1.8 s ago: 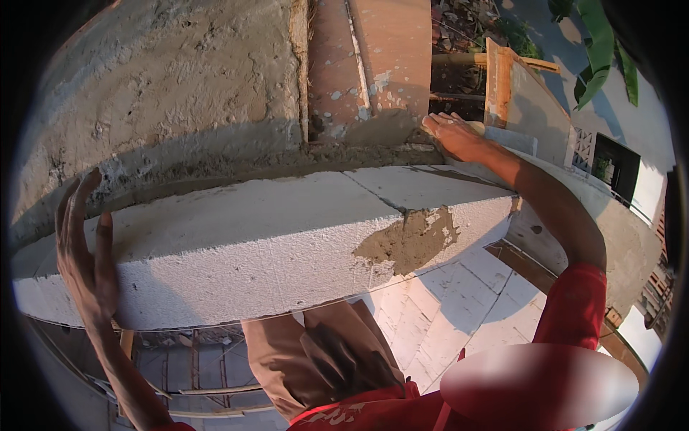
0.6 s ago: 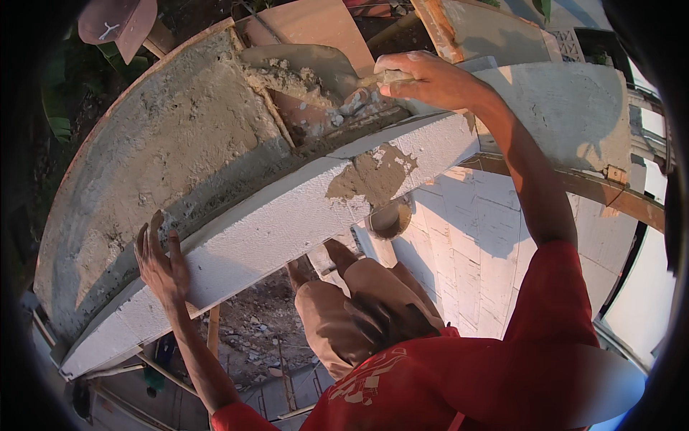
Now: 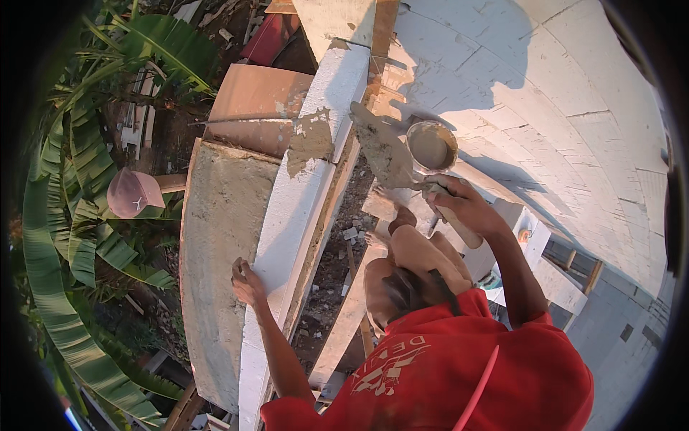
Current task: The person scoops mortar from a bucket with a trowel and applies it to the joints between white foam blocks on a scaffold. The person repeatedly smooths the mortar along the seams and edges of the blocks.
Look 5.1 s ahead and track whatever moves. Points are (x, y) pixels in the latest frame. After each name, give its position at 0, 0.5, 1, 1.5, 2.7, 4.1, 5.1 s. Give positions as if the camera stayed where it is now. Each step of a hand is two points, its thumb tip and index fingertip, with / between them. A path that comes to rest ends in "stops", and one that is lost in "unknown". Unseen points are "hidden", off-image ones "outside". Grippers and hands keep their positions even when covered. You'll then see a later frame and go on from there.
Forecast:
mortar trowel with wooden handle: (392, 162) (402, 196) (386, 185) (389, 168) (365, 144) (364, 139) (366, 160)
right hand: (429, 196)/(426, 192) (402, 233)/(402, 228) (385, 215)/(380, 216) (384, 188)/(381, 190) (375, 162)/(366, 173) (377, 147)/(372, 163) (375, 179)/(373, 194)

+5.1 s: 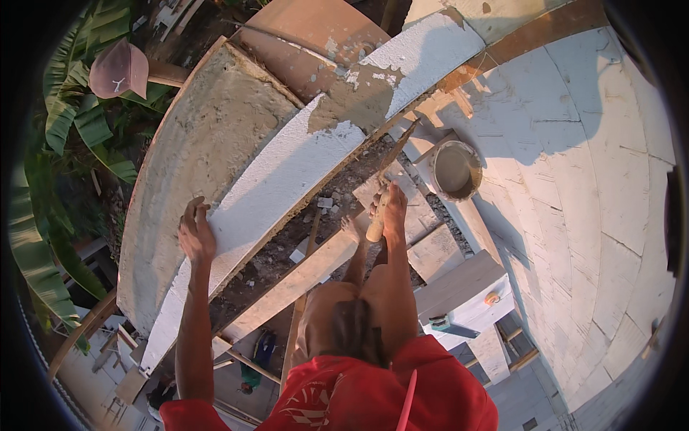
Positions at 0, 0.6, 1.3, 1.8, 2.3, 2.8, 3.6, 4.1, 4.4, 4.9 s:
mortar trowel with wooden handle: (395, 152) (343, 186) (485, 85) (326, 56) (355, 24) (372, 32) (373, 58) (392, 45) (405, 38) (400, 37)
left hand: (199, 206)/(200, 198) (203, 206)/(202, 198) (204, 206)/(202, 199) (208, 213)/(203, 205) stops
right hand: (395, 178)/(382, 191) (351, 186)/(341, 199) (496, 175)/(502, 167) (365, 23)/(348, 24) (376, 4)/(372, 5) (380, 5)/outside (393, 32)/(395, 24) (413, 12)/(415, 11) (425, 9)/(425, 7) (416, 10)/(416, 9)

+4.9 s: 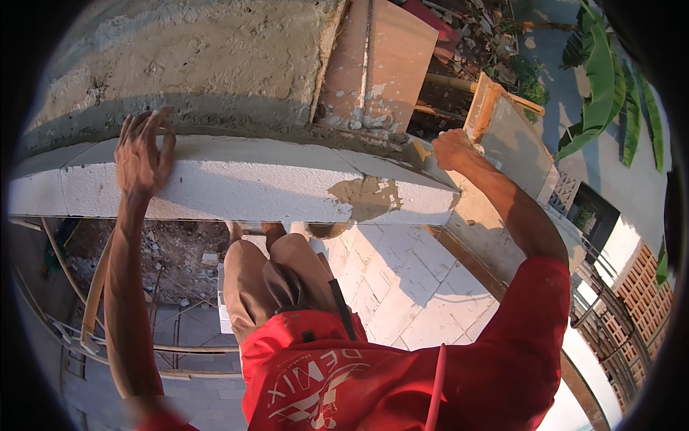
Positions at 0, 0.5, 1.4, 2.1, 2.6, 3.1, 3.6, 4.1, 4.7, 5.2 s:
mortar trowel with wooden handle: (417, 152) (419, 151) (433, 154) (415, 144) (422, 151) (421, 152) (407, 149) (339, 151) (452, 106) (435, 88)
right hand: (447, 160)/(446, 155) (445, 154)/(442, 152) (461, 147)/(461, 147) (427, 158)/(426, 157) (440, 140)/(437, 136) (439, 146)/(437, 142) (415, 141)/(410, 134) (372, 132)/(361, 126) (487, 119)/(478, 98) (468, 83)/(458, 79)

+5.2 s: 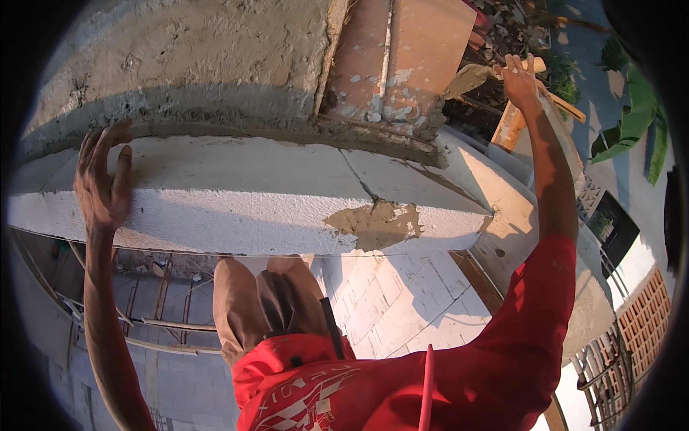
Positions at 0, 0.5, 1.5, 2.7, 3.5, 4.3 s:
mortar trowel with wooden handle: (470, 78) (450, 102) (446, 102) (359, 280) (458, 234) (475, 222)
left hand: (120, 148)/(124, 121) (119, 149)/(123, 120) (145, 146)/(138, 115) (130, 124)/(132, 108) (132, 122)/(134, 105) (135, 120)/(136, 102)
right hand: (510, 77)/(498, 70) (489, 98)/(472, 88) (482, 95)/(480, 84) (370, 331)/(383, 301) (408, 272)/(425, 264) (435, 240)/(454, 240)

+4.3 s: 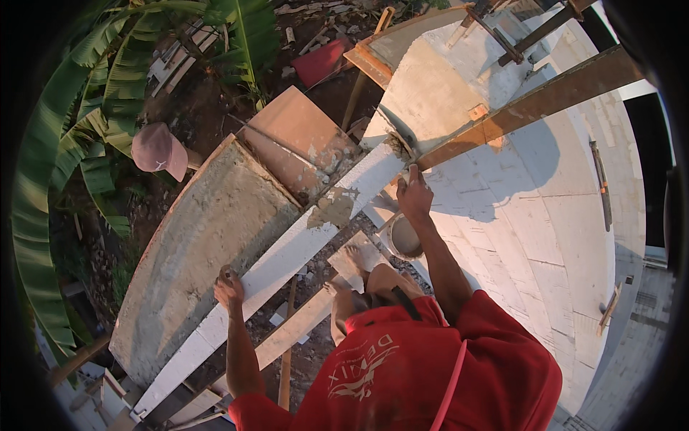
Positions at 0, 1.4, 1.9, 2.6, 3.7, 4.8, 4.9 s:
mortar trowel with wooden handle: (402, 148) (382, 154) (387, 158) (365, 191) (377, 295) (341, 302) (338, 303)
left hand: (231, 272)/(226, 267) (231, 273)/(226, 268) (231, 273)/(227, 268) (230, 272)/(226, 266) (229, 257)/(227, 254) (279, 345)/(271, 342) (284, 346)/(277, 344)
right hand: (400, 182)/(411, 168) (392, 196)/(395, 189) (412, 180)/(407, 185) (389, 233)/(395, 216) (375, 334)/(382, 320) (338, 310)/(340, 301) (335, 310)/(337, 302)

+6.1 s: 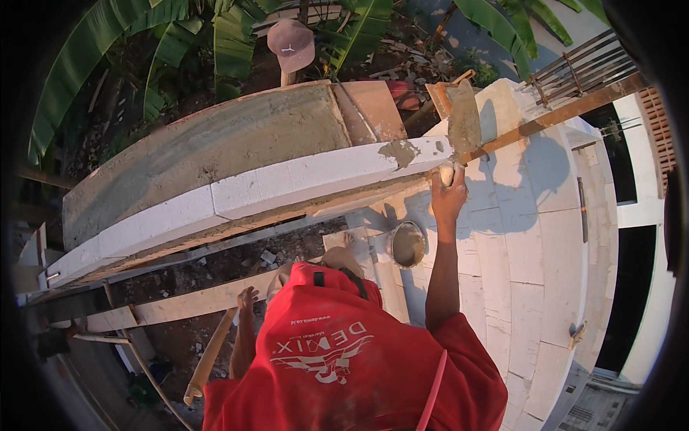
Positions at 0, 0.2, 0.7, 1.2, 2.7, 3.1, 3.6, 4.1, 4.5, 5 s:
mortar trowel with wooden handle: (464, 128) (420, 146) (418, 159) (413, 163) (411, 157) (411, 160) (401, 154) (409, 163) (385, 171) (408, 154)
right hand: (432, 176)/(449, 165) (410, 182)/(426, 168) (419, 184)/(427, 182) (425, 187)/(426, 187) (424, 174)/(430, 172) (421, 177)/(428, 172) (412, 174)/(420, 173) (414, 182)/(422, 184) (392, 192)/(399, 192) (411, 171)/(419, 172)

